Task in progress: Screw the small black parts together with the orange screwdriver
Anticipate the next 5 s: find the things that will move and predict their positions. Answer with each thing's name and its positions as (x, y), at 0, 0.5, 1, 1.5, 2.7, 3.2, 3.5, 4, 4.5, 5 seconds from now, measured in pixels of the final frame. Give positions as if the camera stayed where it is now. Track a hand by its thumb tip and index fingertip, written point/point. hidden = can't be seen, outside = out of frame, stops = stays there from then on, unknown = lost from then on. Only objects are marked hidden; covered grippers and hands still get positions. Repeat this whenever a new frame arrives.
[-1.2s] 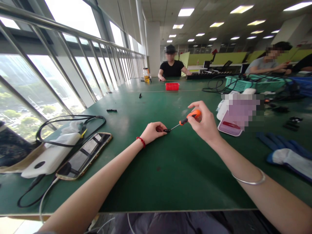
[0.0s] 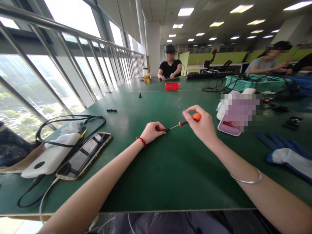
right hand: (184, 114)/(187, 115) (183, 116)/(185, 114) (186, 118)/(187, 109) (185, 115)/(187, 116) (185, 115)/(186, 118) (183, 118)/(186, 109) (182, 116)/(184, 117) (179, 119)/(183, 110) (179, 120)/(183, 111) (179, 120)/(181, 117)

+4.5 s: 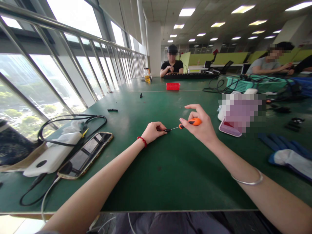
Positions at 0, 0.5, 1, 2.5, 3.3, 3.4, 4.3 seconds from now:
right hand: (180, 121)/(185, 111) (181, 120)/(183, 117) (181, 120)/(182, 115) (182, 119)/(183, 117) (181, 120)/(182, 118) (182, 121)/(182, 114) (183, 122)/(184, 111)

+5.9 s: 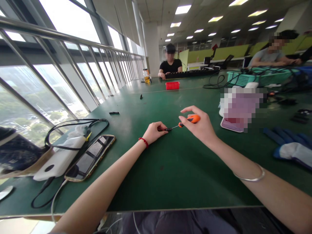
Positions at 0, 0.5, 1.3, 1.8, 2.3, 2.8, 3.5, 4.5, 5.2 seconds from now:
right hand: (181, 118)/(182, 116) (182, 119)/(183, 109) (182, 117)/(183, 114) (182, 118)/(185, 106) (181, 119)/(184, 108) (180, 117)/(183, 115) (181, 119)/(184, 106) (180, 118)/(183, 114) (180, 120)/(184, 106)

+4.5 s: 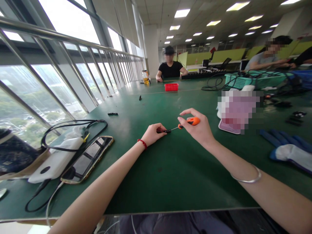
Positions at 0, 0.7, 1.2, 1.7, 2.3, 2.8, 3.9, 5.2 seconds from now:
right hand: (179, 119)/(181, 116) (178, 122)/(183, 108) (178, 121)/(183, 110) (179, 120)/(181, 116) (179, 121)/(180, 115) (180, 121)/(181, 112) (177, 123)/(181, 110) (179, 123)/(183, 107)

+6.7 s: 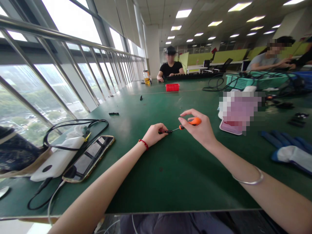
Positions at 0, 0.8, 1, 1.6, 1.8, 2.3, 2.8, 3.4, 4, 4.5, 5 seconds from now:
right hand: (180, 120)/(182, 120) (180, 121)/(184, 110) (181, 122)/(181, 113) (179, 124)/(184, 107) (178, 122)/(180, 119) (180, 121)/(181, 117) (181, 122)/(181, 116) (180, 123)/(184, 105) (179, 122)/(182, 112) (178, 123)/(182, 113) (179, 122)/(181, 120)

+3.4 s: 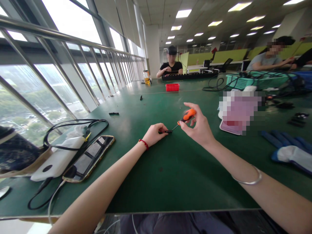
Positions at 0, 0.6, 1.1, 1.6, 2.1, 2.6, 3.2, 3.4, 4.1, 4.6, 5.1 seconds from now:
orange and black screwdriver: (183, 120) (185, 126) (184, 126) (185, 127) (185, 127) (184, 128) (184, 127) stops
right hand: (180, 123)/(184, 105) (179, 122)/(182, 112) (178, 123)/(182, 113) (179, 122)/(181, 120) (180, 123)/(184, 129) (179, 123)/(183, 129) (180, 122)/(182, 114) (179, 122)/(181, 118) (180, 121)/(181, 120) (183, 119)/(184, 116) (182, 122)/(181, 119)

